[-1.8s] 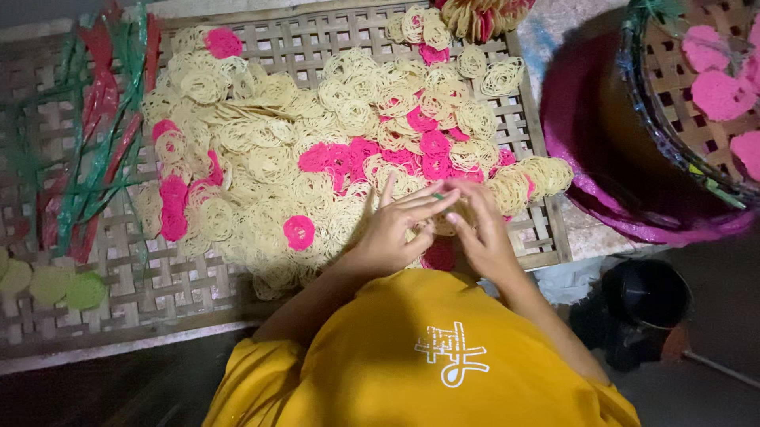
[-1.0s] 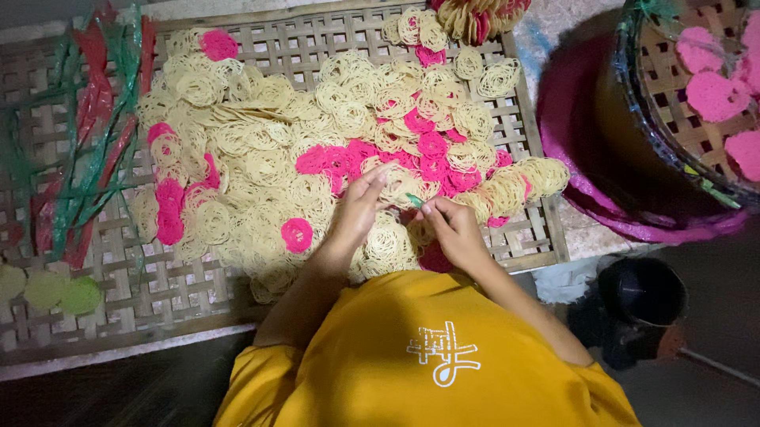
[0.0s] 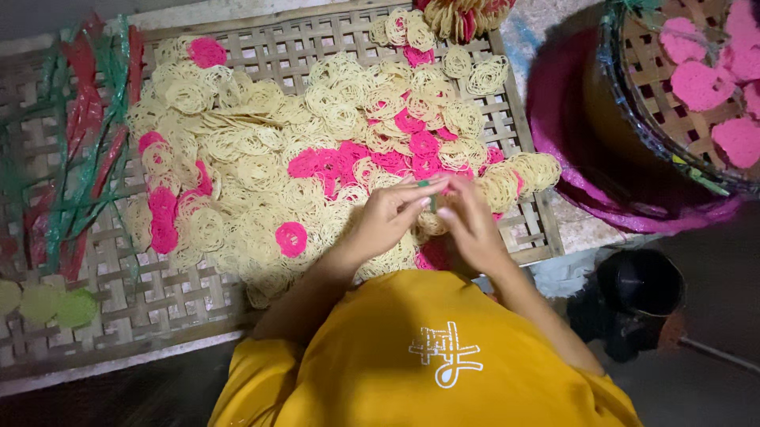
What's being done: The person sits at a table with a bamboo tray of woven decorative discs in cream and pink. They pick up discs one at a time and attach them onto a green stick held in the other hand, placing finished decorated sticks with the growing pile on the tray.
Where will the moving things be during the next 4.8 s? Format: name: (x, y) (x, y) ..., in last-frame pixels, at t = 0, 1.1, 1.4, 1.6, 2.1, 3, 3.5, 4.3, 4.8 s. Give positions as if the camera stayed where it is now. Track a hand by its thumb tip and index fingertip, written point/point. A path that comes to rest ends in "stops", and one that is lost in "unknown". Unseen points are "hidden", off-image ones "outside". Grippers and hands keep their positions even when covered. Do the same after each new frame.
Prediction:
cream woven disc: hidden (399, 181) (401, 182) (404, 183) (401, 180) (409, 185) (433, 210) (414, 186) hidden
left hand: (432, 201)/(452, 177) (387, 179)/(392, 170) (389, 182)/(393, 172) (393, 183)/(399, 172) (386, 184)/(391, 174) (402, 194)/(403, 189) (416, 197)/(421, 190) (389, 183)/(385, 175) (381, 180)/(384, 162)
right hand: (445, 209)/(440, 190) (418, 203)/(413, 216) (419, 203)/(415, 215) (419, 200)/(415, 213) (413, 200)/(413, 204) (412, 190)/(416, 200) (455, 196)/(451, 178) (427, 203)/(418, 207) (412, 200)/(408, 208)

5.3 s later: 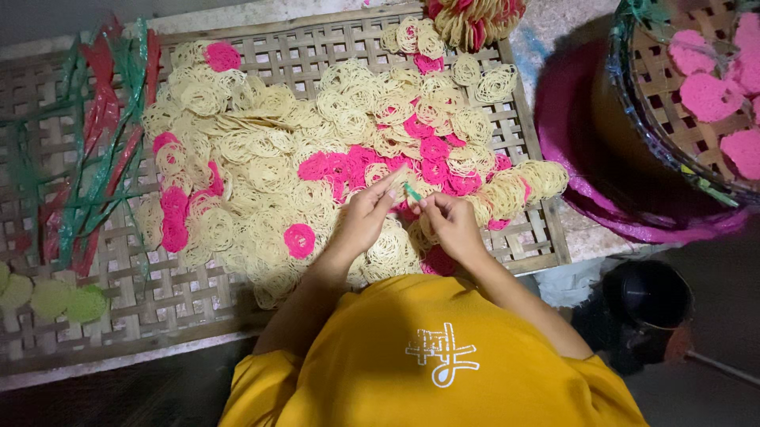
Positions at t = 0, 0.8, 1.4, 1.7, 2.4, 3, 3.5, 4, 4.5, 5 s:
cream woven disc: hidden hidden hidden hidden (425, 192) (420, 190) (425, 205) (429, 214) hidden hidden
cream woven disc: (376, 174) (376, 174) (376, 174) (376, 174) (376, 174) (376, 174) (376, 174) (376, 174) (381, 174) (403, 175)
left hand: (394, 193)/(401, 166) (387, 184)/(393, 165) (402, 198)/(412, 173) (404, 194)/(420, 184) (414, 190)/(407, 191) (411, 190)/(423, 169) (421, 199)/(431, 188) (425, 192)/(433, 176) (379, 174)/(380, 160) (395, 176)/(393, 153)
right hand: (424, 201)/(418, 213) (409, 192)/(405, 201) (414, 188)/(408, 200) (426, 194)/(419, 194) (451, 201)/(442, 211) (423, 199)/(419, 210) (430, 207)/(427, 199) (434, 203)/(428, 199) (423, 203)/(418, 210) (412, 200)/(406, 213)

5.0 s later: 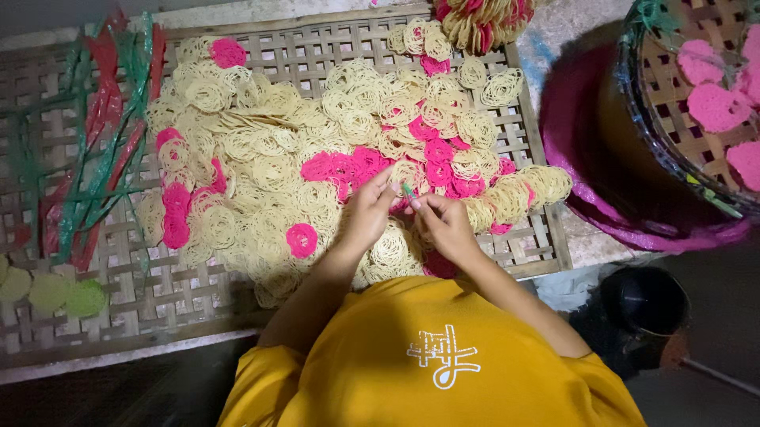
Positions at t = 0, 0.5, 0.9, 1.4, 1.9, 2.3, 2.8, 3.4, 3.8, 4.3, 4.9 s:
cream woven disc: (406, 178) (419, 189) (432, 215) hidden hidden hidden hidden hidden hidden hidden hidden
cream woven disc: hidden hidden hidden (362, 128) (363, 147) (386, 180) (418, 194) (437, 216) hidden hidden hidden
cream woven disc: hidden hidden hidden hidden hidden hidden hidden hidden (368, 147) (387, 154) (407, 177)
left hand: (398, 178)/(397, 155) (414, 196)/(425, 168) (425, 198)/(435, 185) (362, 132)/(366, 104) (364, 149)/(357, 133) (387, 169)/(386, 174) (413, 197)/(410, 196) (424, 207)/(438, 200) (374, 162)/(366, 134) (379, 149)/(378, 135) (400, 174)/(408, 155)
right hand: (415, 203)/(409, 216) (419, 199)/(415, 208) (452, 206)/(450, 185) (440, 207)/(432, 216) (427, 206)/(419, 215) (424, 204)/(421, 215) (425, 201)/(421, 207) (455, 206)/(450, 188) (440, 206)/(429, 212) (424, 207)/(420, 214) (422, 200)/(417, 207)

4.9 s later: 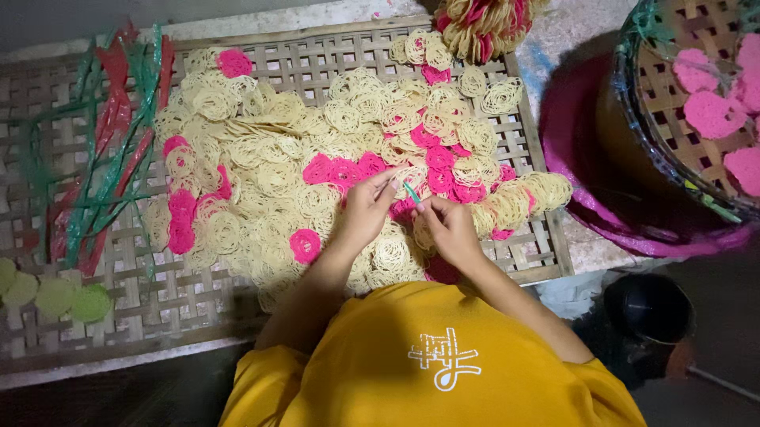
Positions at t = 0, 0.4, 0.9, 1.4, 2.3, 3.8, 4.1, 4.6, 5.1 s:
green string threaded with discs: (509, 205) (510, 206) (507, 204) (509, 207) (512, 207) (511, 208) (512, 208) (499, 222) (505, 215)
cream woven disc: (406, 183) (425, 196) (437, 211) hidden hidden hidden hidden hidden hidden
pink woven disc: (344, 173) (344, 173) (344, 173) (374, 161) (415, 195) (423, 228) (427, 223) hidden hidden
cream woven disc: hidden hidden hidden hidden hidden (381, 177) (369, 187) (363, 182) (390, 197)
left hand: (399, 180)/(407, 161) (417, 200)/(428, 184) (438, 208)/(452, 188) (375, 159)/(366, 156) (408, 208)/(416, 188) (372, 187)/(375, 174) (377, 191)/(376, 169) (360, 183)/(367, 175) (388, 207)/(386, 185)
right hand: (421, 206)/(417, 213) (424, 206)/(420, 209) (442, 217)/(436, 214) (434, 214)/(426, 220) (423, 208)/(419, 212) (429, 209)/(426, 214) (435, 200)/(435, 199) (394, 260)/(396, 256) (421, 227)/(420, 227)

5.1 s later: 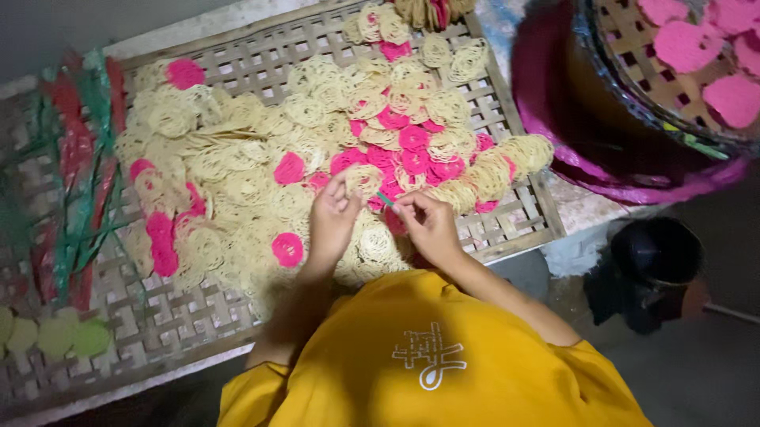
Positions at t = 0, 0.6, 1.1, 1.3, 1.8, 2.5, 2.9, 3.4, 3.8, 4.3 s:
green string threaded with discs: (480, 181) (481, 180) (466, 197) (471, 195) (473, 193) (470, 193) (483, 170) (470, 187) (467, 187) (477, 176)
cream woven disc: (361, 181) (386, 193) (394, 214) hidden hidden hidden hidden hidden hidden hidden
left hand: (361, 192)/(356, 170) (381, 210)/(381, 180) (367, 203)/(373, 194) (350, 184)/(345, 167) (337, 178)/(323, 155) (341, 181)/(341, 169) (320, 165)/(322, 157) (332, 173)/(333, 165) (362, 194)/(368, 188) (392, 203)/(395, 198)
right hand: (396, 208)/(396, 208) (391, 200)/(389, 202) (553, 154)/(548, 138) (561, 161)/(565, 160) (551, 162)/(560, 147) (535, 148)/(530, 130) (596, 151)/(593, 153) (571, 160)/(563, 167) (561, 133)/(570, 126) (399, 201)/(390, 207)

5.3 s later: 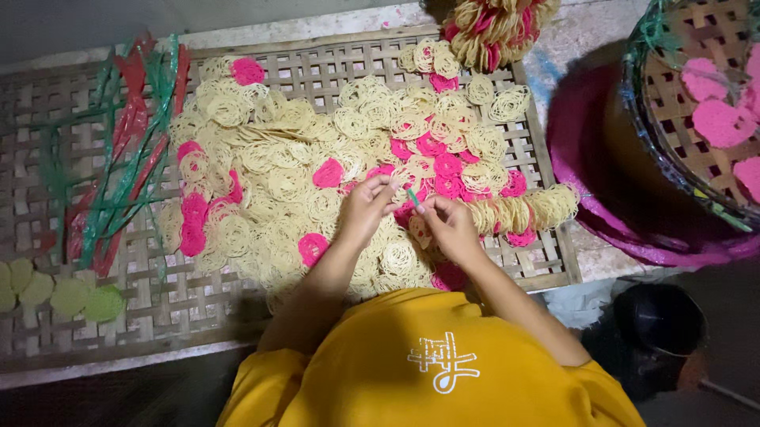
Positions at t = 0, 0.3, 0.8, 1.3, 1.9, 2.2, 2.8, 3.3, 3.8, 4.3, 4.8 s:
cream woven disc: (405, 180) (420, 190) (425, 218) hidden hidden hidden hidden hidden hidden hidden hidden
cream woven disc: (420, 167) (420, 167) (420, 167) (422, 159) (410, 182) (412, 181) (414, 187) (422, 191) (424, 218) hidden hidden
cream woven disc: hidden hidden hidden hidden hidden hidden hidden hidden hidden (414, 120) (400, 173)
left hand: (395, 182)/(399, 179) (410, 196)/(418, 188) (422, 209)/(428, 203) (407, 161)/(412, 158) (393, 184)/(399, 176) (395, 184)/(401, 177) (398, 193)/(401, 185) (408, 203)/(413, 199) (419, 205)/(425, 198) (403, 124)/(404, 103) (383, 170)/(387, 161)
right hand: (419, 207)/(415, 214) (421, 202)/(418, 209) (428, 226)/(428, 215) (439, 213)/(431, 216) (420, 204)/(414, 211) (423, 201)/(418, 212) (420, 199)/(416, 207) (422, 197)/(415, 198) (441, 212)/(438, 190) (427, 212)/(419, 216) (411, 195)/(405, 204)

